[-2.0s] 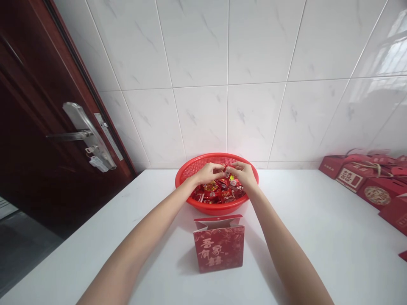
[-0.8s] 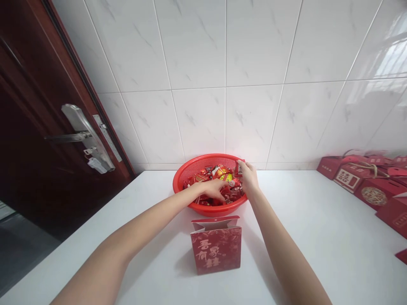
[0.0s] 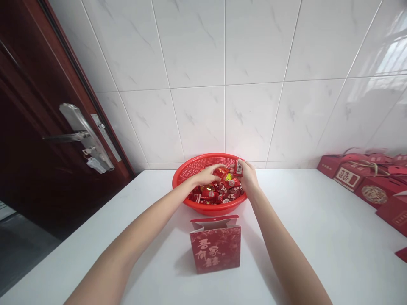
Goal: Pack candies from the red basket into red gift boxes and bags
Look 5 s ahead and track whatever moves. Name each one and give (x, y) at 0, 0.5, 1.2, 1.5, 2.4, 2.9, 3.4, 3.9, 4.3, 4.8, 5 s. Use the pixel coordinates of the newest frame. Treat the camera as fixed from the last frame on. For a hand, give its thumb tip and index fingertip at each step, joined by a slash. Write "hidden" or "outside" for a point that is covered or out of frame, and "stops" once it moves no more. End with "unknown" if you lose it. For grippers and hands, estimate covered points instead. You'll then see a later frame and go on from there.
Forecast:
left hand: (220, 180)/(228, 168) (224, 177)/(225, 174) (230, 175)/(230, 171) (231, 175)/(228, 176) (228, 171)/(222, 171) (228, 169)/(225, 171) (224, 188)/(220, 186) (217, 193)/(219, 192) (221, 171)/(219, 172) (209, 184)/(213, 183) (209, 190)/(214, 184)
right hand: (236, 158)/(237, 163) (233, 165)/(237, 164) (227, 167)/(232, 165) (227, 168)/(231, 165) stops

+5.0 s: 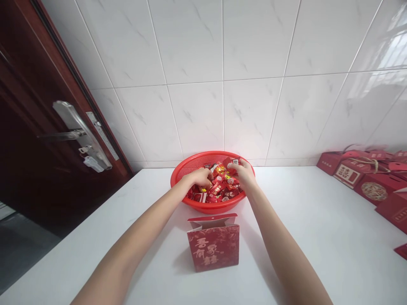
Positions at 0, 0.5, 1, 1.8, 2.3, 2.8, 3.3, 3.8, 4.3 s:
handful of red wrapped candies: (234, 164) (232, 164) (231, 159) (228, 198) (217, 208) (210, 215) (206, 222) (214, 213) (209, 214)
red and yellow wrapped candy: hidden (215, 163) (213, 157) (202, 204) hidden hidden hidden hidden hidden
left hand: (208, 188)/(213, 182) (219, 160)/(216, 158) (213, 158)/(208, 153) (202, 228)/(212, 230) (204, 246)/(213, 212) (203, 249)/(215, 211) (202, 249)/(209, 219) (203, 246)/(215, 213) (202, 247)/(210, 216)
right hand: (229, 165)/(232, 162) (227, 163)/(228, 162) (221, 160)/(224, 159) (238, 191)/(224, 189) (230, 198)/(215, 208) (233, 206)/(213, 216) (215, 217)/(208, 224) (229, 206)/(203, 217) (212, 212)/(198, 223)

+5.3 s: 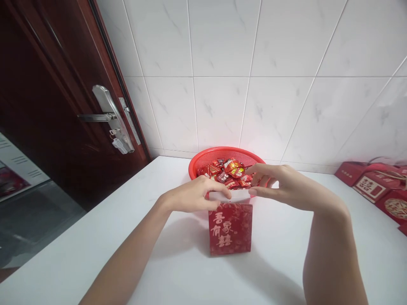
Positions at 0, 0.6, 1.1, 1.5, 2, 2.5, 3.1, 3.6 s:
red floral gift bag with Chinese characters: (230, 225) (231, 192) (230, 190) (233, 192) (232, 192) (234, 190) (232, 194) (232, 196)
left hand: (217, 206)/(231, 203) (216, 161)/(216, 149) (221, 168)/(220, 155) (220, 167)/(218, 162) (224, 171)/(221, 165) (219, 161)/(217, 170) (222, 165)/(222, 171) (223, 166)/(223, 173)
right hand: (248, 188)/(246, 184) (240, 174)/(239, 179) (243, 168)/(239, 170) (245, 170)/(237, 156) (243, 161)/(238, 160) (245, 161)/(244, 165) (241, 164)/(239, 171) (240, 167)/(240, 174)

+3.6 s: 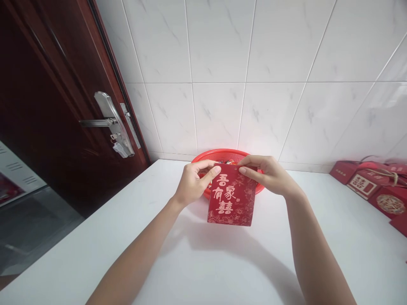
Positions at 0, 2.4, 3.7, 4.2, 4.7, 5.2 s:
plain red gift box with window: hidden hidden (168, 238) (204, 253) (223, 247) (235, 225)

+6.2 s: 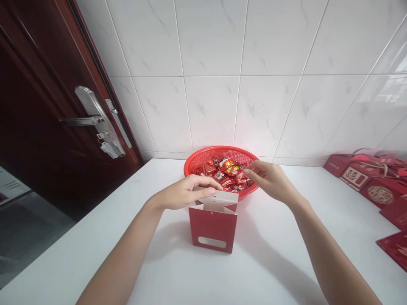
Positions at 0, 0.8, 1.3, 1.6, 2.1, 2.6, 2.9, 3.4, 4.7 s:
handful of red and pink wrapped candies: hidden hidden hidden (241, 173) (248, 163) (241, 161) (241, 165) stops
left hand: (219, 191)/(223, 194) (224, 170)/(224, 172) (228, 191)/(224, 185) (233, 165)/(233, 164) (231, 179)/(234, 174) (229, 194)/(231, 187) (229, 193)/(234, 185) (226, 179)/(227, 175) (216, 196)/(223, 191)
right hand: (243, 170)/(245, 178) (240, 169)/(239, 167) (237, 174)/(237, 171) (235, 172)/(237, 163) (244, 158)/(242, 161) (240, 155)/(241, 158) (238, 158)/(241, 160) stops

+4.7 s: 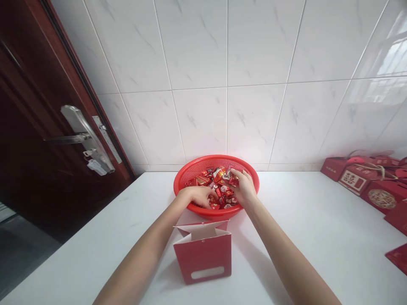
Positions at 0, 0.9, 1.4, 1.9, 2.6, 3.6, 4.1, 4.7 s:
handful of red and pink wrapped candies: (233, 180) (232, 180) (229, 182) (228, 182) (230, 176) (230, 176) (231, 173) (248, 175)
left hand: (210, 211)/(218, 204) (218, 172)/(210, 178) (216, 169)/(214, 178) (213, 166)/(209, 178) (218, 202)/(223, 206) (217, 206)/(224, 208) unknown
right hand: (229, 168)/(234, 171) (227, 170)/(230, 171) (223, 174)/(225, 173) (221, 173)/(224, 173) (229, 168)/(234, 171) (230, 167)/(233, 168) (232, 165)/(235, 166) (246, 165)/(248, 166)

